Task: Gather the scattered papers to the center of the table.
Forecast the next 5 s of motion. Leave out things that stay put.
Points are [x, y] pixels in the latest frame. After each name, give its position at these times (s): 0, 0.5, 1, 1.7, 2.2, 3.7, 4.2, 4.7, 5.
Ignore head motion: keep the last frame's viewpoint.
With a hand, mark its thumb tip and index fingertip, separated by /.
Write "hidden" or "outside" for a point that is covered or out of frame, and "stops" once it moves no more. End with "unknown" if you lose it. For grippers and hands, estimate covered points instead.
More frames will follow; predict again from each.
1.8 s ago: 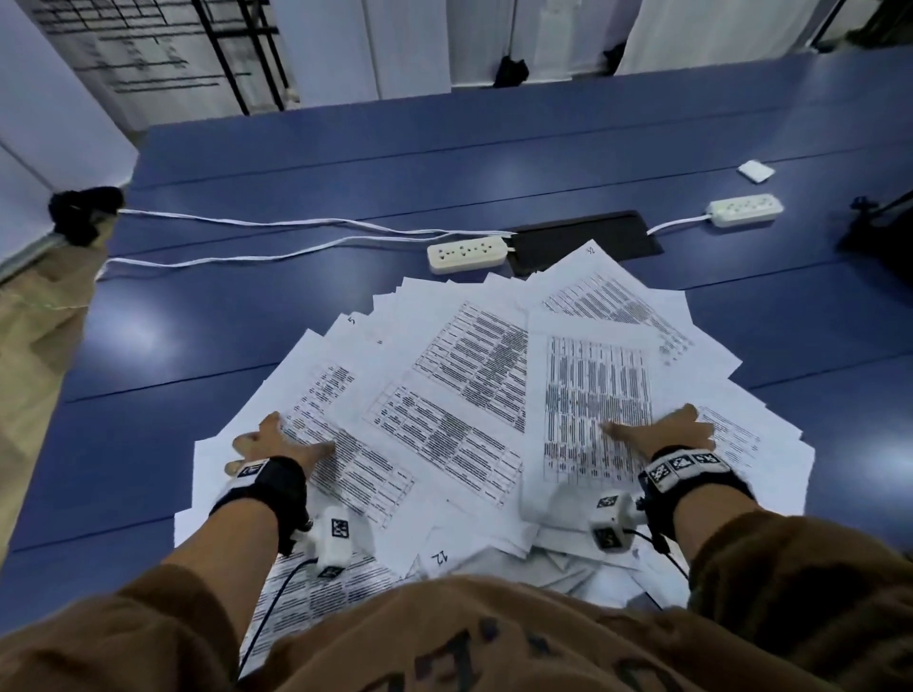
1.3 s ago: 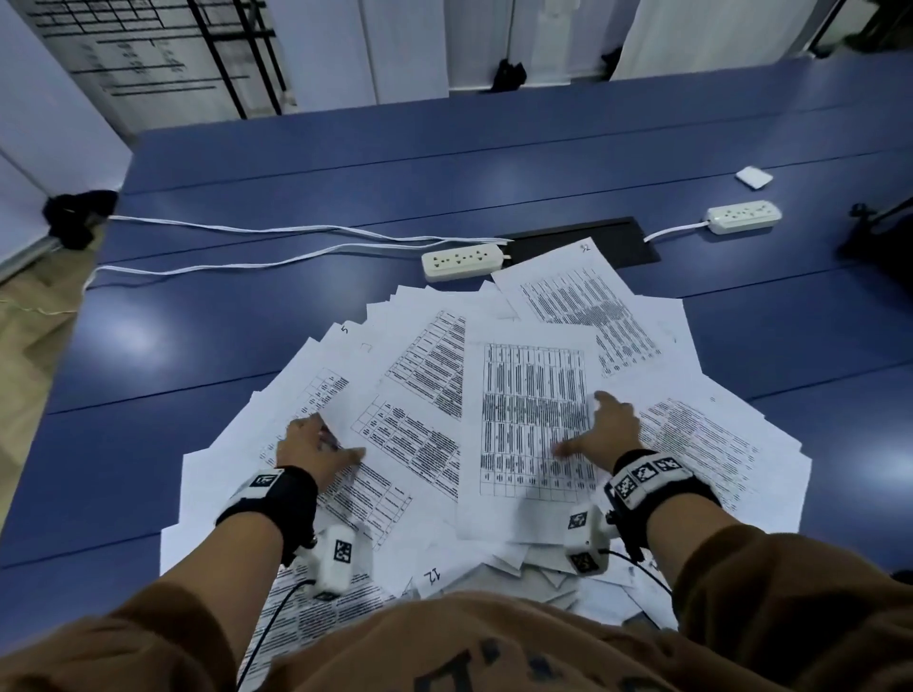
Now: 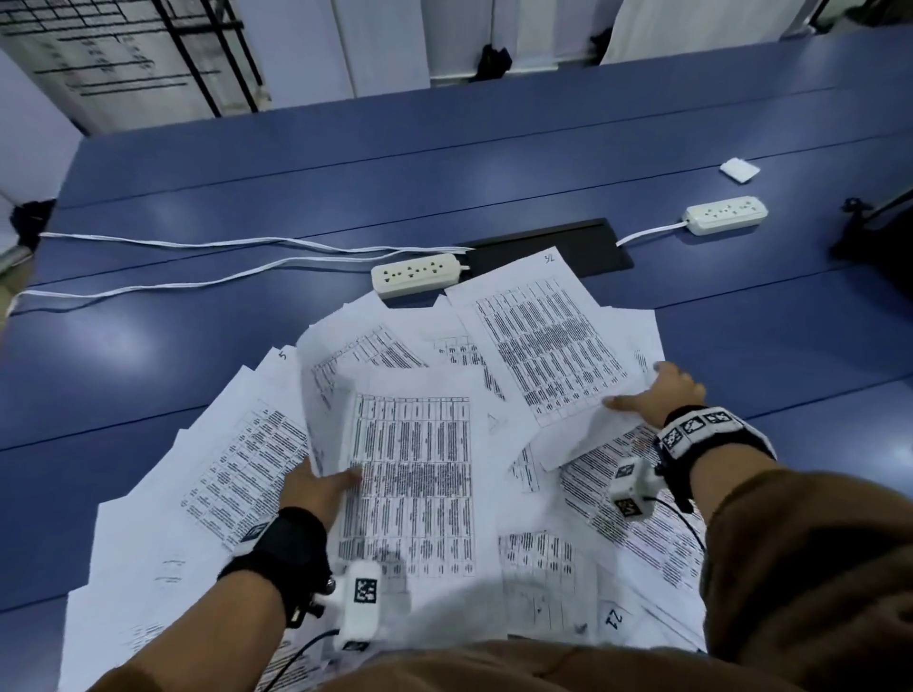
bunch of printed sheets: [411, 482] [397, 483] [433, 478] [364, 509] [380, 514] [447, 523] [447, 494] [358, 548] [358, 524]
printed sheet numbered 32: [545, 347] [504, 388] [477, 360] hidden hidden hidden hidden hidden hidden
printed sheet numbered 12: [364, 357] [334, 365] [389, 350] hidden hidden hidden hidden hidden hidden
printed table sheet: [635, 514] [635, 514] [635, 514] [594, 493] [616, 472] hidden hidden hidden hidden
printed table sheet: [245, 471] [245, 471] [245, 471] [245, 471] [245, 471] [238, 506] [258, 503] [230, 554] hidden
left hand: [361, 470]/[344, 465] [321, 462]/[288, 488] [397, 470]/[342, 450] [319, 523]/[288, 522] [334, 527]/[298, 526] [263, 551]/[177, 542] [239, 557]/[224, 489] [235, 544]/[240, 473] [305, 517]/[292, 468]
right hand: [603, 398]/[658, 372] [582, 432]/[581, 435] [490, 439]/[526, 428] [608, 455]/[648, 433] [706, 417]/[698, 412] [534, 503]/[548, 470] [536, 478]/[558, 456] [485, 508]/[527, 475] [486, 507]/[494, 484]

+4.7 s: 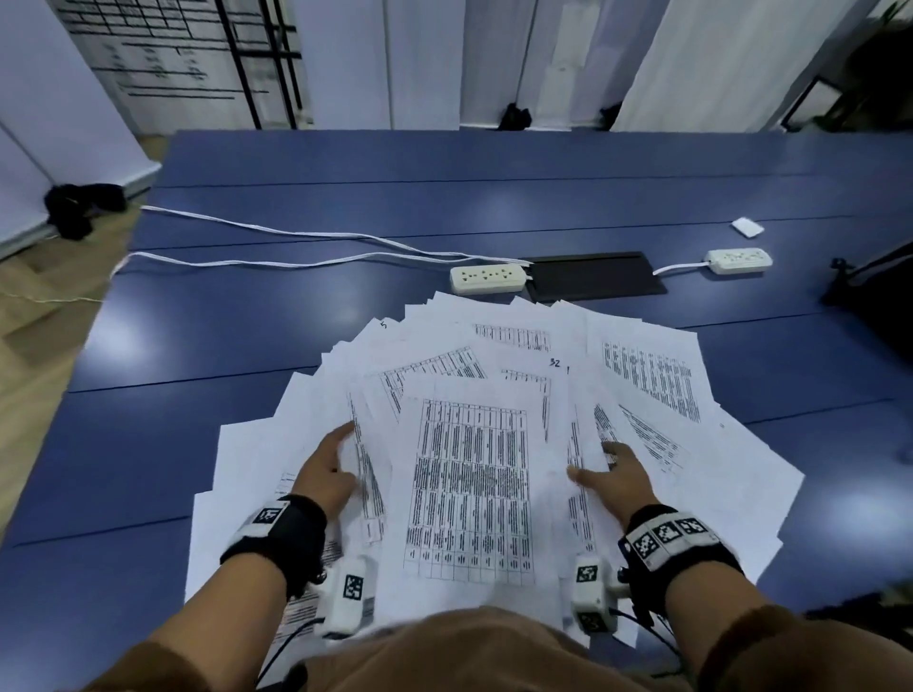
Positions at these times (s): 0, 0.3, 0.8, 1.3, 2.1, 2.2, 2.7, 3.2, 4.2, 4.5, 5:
bunch of printed sheets: [471, 485] [464, 469] [481, 469] [481, 465] [516, 459] [511, 457] [531, 454] [540, 473] [527, 472] [508, 470] [506, 456]
printed text sheet: hidden [353, 429] [353, 429] [353, 429] [372, 452] [371, 451] [385, 443] [417, 428] [401, 409] hidden hidden
left hand: [347, 482]/[351, 423] [410, 464]/[393, 424] [415, 472]/[408, 435] [401, 427]/[402, 401] [377, 458]/[319, 425] [378, 462]/[324, 421] [356, 444]/[356, 438] [407, 449]/[401, 455] [416, 410]/[379, 397] [421, 405]/[380, 396] [455, 427]/[437, 416]
right hand: [566, 468]/[595, 446] [562, 470]/[562, 456] [563, 429]/[573, 424] [572, 419]/[560, 417] [554, 410]/[575, 414] [551, 415]/[560, 401] [583, 421]/[595, 381] [598, 448]/[614, 410] [581, 408]/[580, 407] [566, 408]/[587, 403] [553, 419]/[552, 408]

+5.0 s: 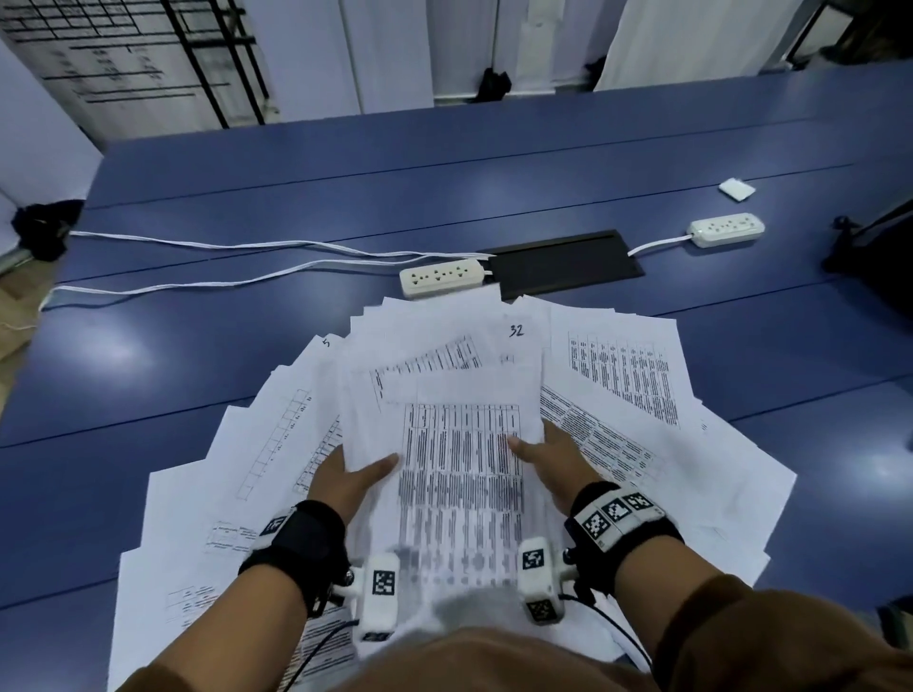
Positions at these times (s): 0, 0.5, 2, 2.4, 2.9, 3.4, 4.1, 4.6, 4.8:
bunch of printed sheets: [456, 485] [405, 486] [422, 498] [420, 499] [451, 470] [344, 464] [364, 465] [353, 460] [363, 455]
printed table sheet: [622, 377] [622, 377] [630, 410] [630, 386] [460, 445] hidden hidden hidden hidden
printed text sheet: hidden hidden [512, 412] [512, 412] [496, 409] [481, 406] [503, 421] [518, 421] [522, 412]
left hand: [397, 458]/[380, 445] [343, 487]/[323, 471] [363, 492]/[344, 494] [358, 498]/[342, 498] [384, 463]/[353, 468] [294, 505]/[273, 494] [318, 499]/[293, 487] [316, 493]/[285, 510] [331, 493]/[285, 506]
right hand: [507, 440]/[508, 425] [591, 451]/[630, 403] [631, 470]/[712, 461] [677, 425]/[681, 419] [515, 478]/[521, 467] [527, 461]/[560, 456] [577, 466]/[569, 452] [579, 431]/[583, 437] [540, 455]/[543, 449]

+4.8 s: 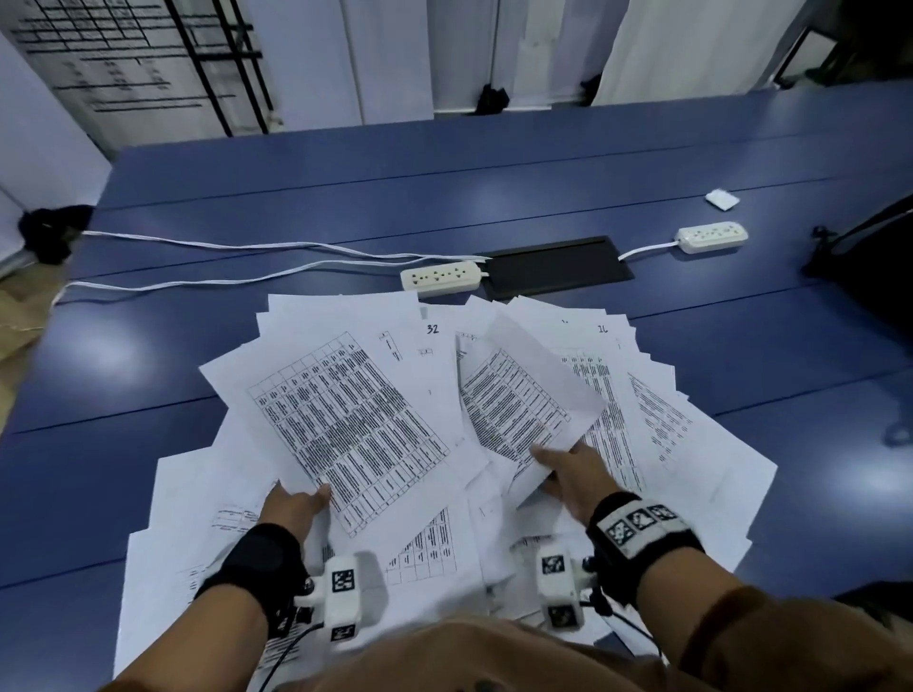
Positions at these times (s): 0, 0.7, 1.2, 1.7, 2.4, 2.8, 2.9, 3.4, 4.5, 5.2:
bunch of printed sheets: [364, 445] [456, 448] [486, 426] [487, 450] [448, 462] [461, 434] [453, 434] [432, 448] [402, 436] [372, 454]
printed table sheet: hidden [327, 448] [363, 406] [370, 471] hidden hidden hidden hidden hidden hidden
left hand: [333, 480]/[288, 493] [426, 470]/[398, 449] [353, 458]/[301, 464] [344, 469]/[339, 463] [378, 423]/[394, 443] [413, 456]/[391, 443] [408, 466]/[400, 452] [403, 468]/[382, 455] [370, 459]/[345, 457] [337, 471]/[311, 480]
right hand: [533, 443]/[536, 438] [506, 458]/[520, 438] [534, 453]/[540, 457] [548, 463]/[556, 454] [497, 460]/[499, 442] [509, 459]/[505, 441] [505, 456]/[499, 440] [508, 445]/[505, 427] [510, 433]/[505, 442] [498, 408]/[513, 388]

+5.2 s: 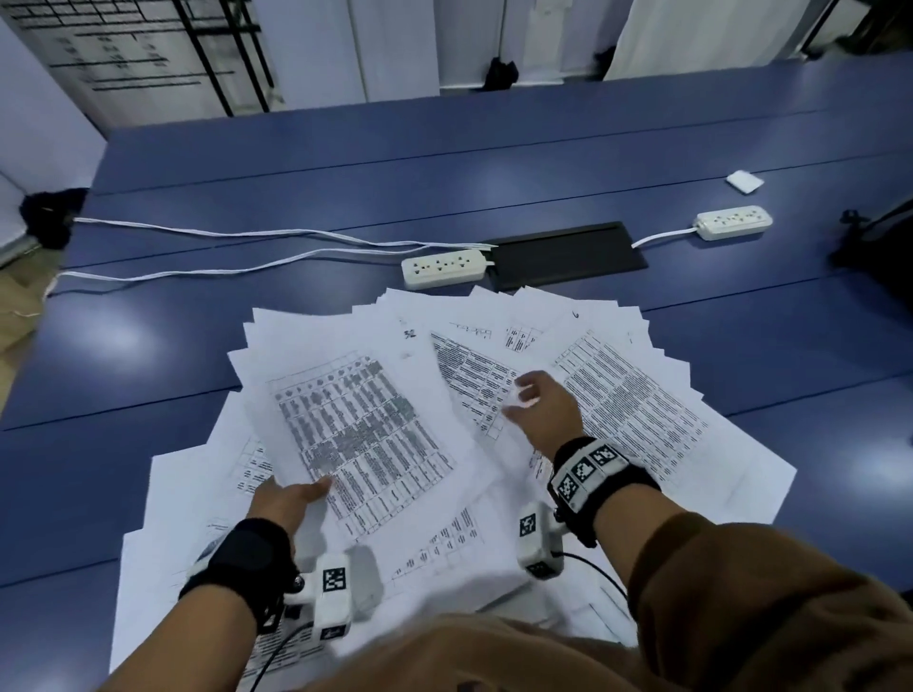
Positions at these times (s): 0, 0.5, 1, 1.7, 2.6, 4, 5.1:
bunch of printed sheets: [371, 454] [354, 447] [403, 449] [411, 468] [389, 449] [406, 442] [377, 447]
printed table sheet: hidden hidden hidden [532, 404] [538, 400] [499, 348] [547, 283]
left hand: [333, 472]/[307, 480] [317, 469]/[289, 491] [358, 463]/[338, 466] [372, 499]/[348, 479] [317, 470]/[307, 456] [339, 465]/[327, 450] [343, 464]/[335, 464]
right hand: [502, 407]/[517, 386] [519, 386]/[526, 396] [522, 443]/[515, 435] [609, 476]/[600, 449] [549, 419]/[594, 416] [482, 386]/[489, 374] [587, 317]/[626, 308]

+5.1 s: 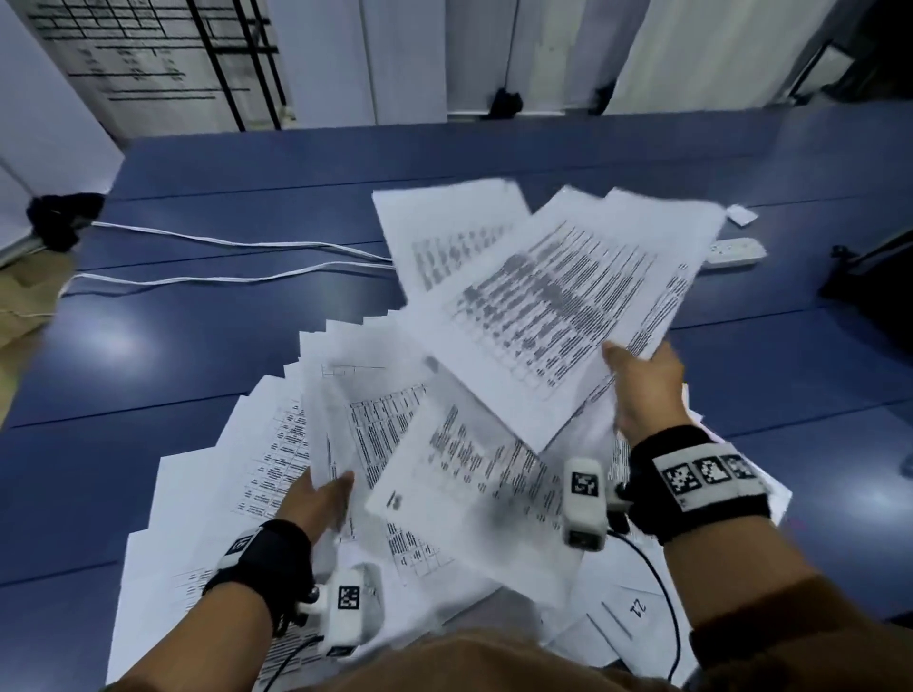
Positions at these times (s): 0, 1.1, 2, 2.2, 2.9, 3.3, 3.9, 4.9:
bunch of printed sheets: [385, 457] [446, 452] [439, 452] [428, 454] [386, 460] [380, 463] [380, 435] [384, 447]
printed table sheet: [556, 302] [448, 440] [447, 421] [430, 438] hidden hidden hidden hidden
printed table sheet: [616, 421] [616, 421] [616, 421] [616, 421] [596, 462] [578, 457] [539, 382] [504, 441]
left hand: [352, 472]/[342, 472] [360, 446]/[337, 454] [366, 469]/[363, 449] [392, 474]/[377, 460] [337, 500]/[320, 498] [326, 504]/[308, 499] [356, 467]/[341, 474] [366, 467]/[351, 471]
right hand: [597, 335]/[632, 329] [513, 417]/[517, 406] [529, 444]/[521, 414] [499, 457]/[495, 427] [611, 476]/[683, 482] [637, 457]/[637, 456] [597, 405]/[616, 393] [584, 457]/[590, 462]

